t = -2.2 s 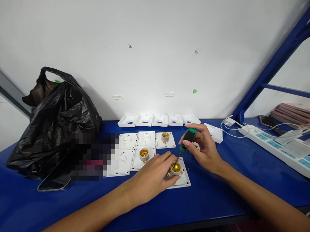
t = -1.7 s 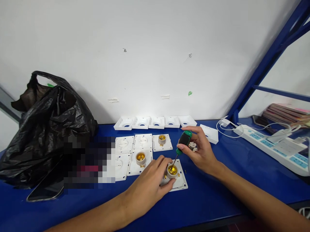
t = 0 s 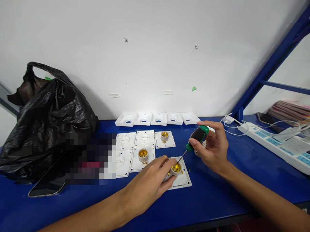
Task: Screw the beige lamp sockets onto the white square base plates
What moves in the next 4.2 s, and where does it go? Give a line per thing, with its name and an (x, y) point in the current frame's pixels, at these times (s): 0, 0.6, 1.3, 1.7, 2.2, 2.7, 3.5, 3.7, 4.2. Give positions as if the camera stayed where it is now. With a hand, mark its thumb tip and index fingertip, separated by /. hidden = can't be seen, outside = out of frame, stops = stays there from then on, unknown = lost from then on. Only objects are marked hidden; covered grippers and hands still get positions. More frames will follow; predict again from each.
green and black screwdriver: (195, 139) (191, 142) (192, 144) (193, 145) (187, 146) (189, 144) (187, 144) (186, 145) (182, 145)
right hand: (188, 140)/(197, 127) (183, 145)/(190, 130) (181, 150)/(191, 133) (184, 152)/(193, 133) (182, 153)/(183, 130) (183, 150)/(190, 128) (182, 152)/(187, 130) (181, 153)/(185, 130) (180, 156)/(182, 130)

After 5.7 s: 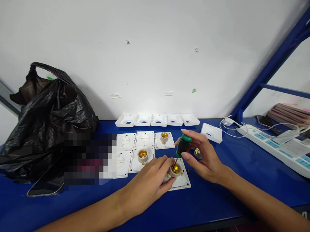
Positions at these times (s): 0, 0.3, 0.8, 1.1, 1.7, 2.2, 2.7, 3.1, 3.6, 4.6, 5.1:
green and black screwdriver: (183, 147) (185, 148) (184, 147) (184, 147) (184, 147) (184, 146) (183, 146) (182, 145) (186, 148) (181, 145) (188, 142)
left hand: (172, 179)/(176, 168) (173, 179)/(176, 168) (173, 179)/(177, 167) (173, 179)/(177, 167) (173, 179)/(177, 167) (173, 179)/(177, 167) (173, 178)/(178, 165) (173, 179)/(178, 166) (172, 179)/(177, 167) (173, 180)/(177, 168) (174, 178)/(179, 160)
right hand: (181, 156)/(182, 133) (182, 155)/(185, 133) (180, 156)/(183, 134) (181, 155)/(184, 134) (180, 155)/(184, 133) (181, 156)/(184, 133) (180, 156)/(183, 133) (179, 156)/(181, 131) (180, 156)/(183, 135) (180, 154)/(182, 131) (183, 151)/(190, 128)

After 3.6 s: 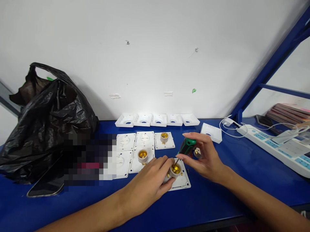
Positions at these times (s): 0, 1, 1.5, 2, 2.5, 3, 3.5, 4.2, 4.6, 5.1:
green and black screwdriver: (186, 148) (180, 145) (188, 142) (200, 137) (187, 140) (185, 140) (200, 134) (187, 144) stops
beige lamp socket with brass insert: (175, 170) (175, 170) (175, 170) (174, 175) (174, 175) (175, 180) stops
white square base plate: (178, 177) (178, 176) (178, 177) (177, 181) (177, 182) (177, 187) stops
left hand: (172, 179)/(177, 167) (173, 180)/(176, 168) (174, 178)/(179, 161) (176, 184)/(176, 171) (175, 181)/(179, 171) (179, 188)/(175, 177) (176, 188)/(176, 178) (180, 191)/(173, 179) stops
right hand: (179, 157)/(183, 135) (179, 155)/(181, 132) (183, 151)/(190, 129) (192, 140)/(203, 123) (182, 144)/(184, 127) (180, 145)/(182, 128) (195, 133)/(204, 120) (181, 150)/(189, 130) (181, 152)/(189, 132) (181, 153)/(191, 133)

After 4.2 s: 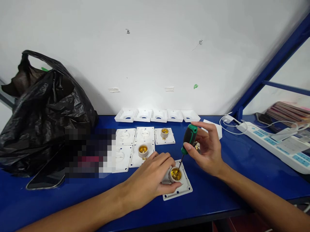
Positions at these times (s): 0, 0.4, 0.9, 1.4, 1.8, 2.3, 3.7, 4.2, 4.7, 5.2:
left hand: (179, 185)/(173, 173) (180, 185)/(173, 174) (180, 186)/(172, 174) (180, 186)/(172, 174) (178, 185)/(175, 171) (180, 184)/(177, 179) (179, 185)/(175, 177) stops
right hand: (181, 146)/(191, 126) (181, 147)/(191, 127) (182, 148)/(193, 128) (180, 150)/(188, 129) (179, 152)/(187, 131) (180, 153)/(188, 132) (181, 151)/(191, 130) (182, 152)/(192, 131) (181, 153)/(191, 131) (182, 153)/(189, 131)

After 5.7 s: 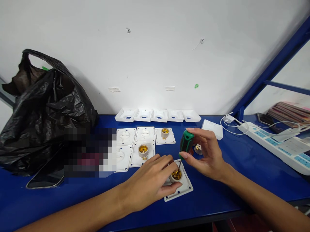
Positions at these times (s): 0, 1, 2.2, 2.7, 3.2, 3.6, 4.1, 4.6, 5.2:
left hand: (181, 183)/(175, 176) (181, 183)/(175, 178) (180, 184)/(176, 176) (179, 185)/(178, 174) (178, 186)/(181, 169) (180, 184)/(179, 171) (182, 187)/(175, 175) (182, 189)/(174, 176) (183, 188)/(177, 172)
right hand: (181, 154)/(187, 131) (180, 154)/(189, 132) (183, 153)/(194, 131) (182, 153)/(193, 131) (181, 154)/(190, 132) (183, 154)/(196, 133) (182, 155)/(196, 134) (180, 157)/(190, 135) (181, 159)/(185, 136)

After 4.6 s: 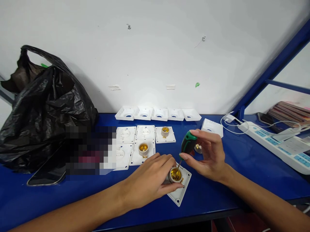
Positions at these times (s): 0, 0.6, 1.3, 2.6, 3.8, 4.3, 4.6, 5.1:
left hand: (182, 187)/(174, 174) (183, 186)/(177, 171) (181, 186)/(176, 172) (181, 185)/(178, 169) (176, 178)/(179, 168) (177, 177)/(178, 170) stops
right hand: (181, 155)/(191, 133) (181, 158)/(186, 134) (182, 155)/(181, 130) (183, 158)/(185, 135) (183, 157)/(187, 138) (185, 156)/(187, 137) (186, 156)/(186, 136) (185, 157)/(186, 139)

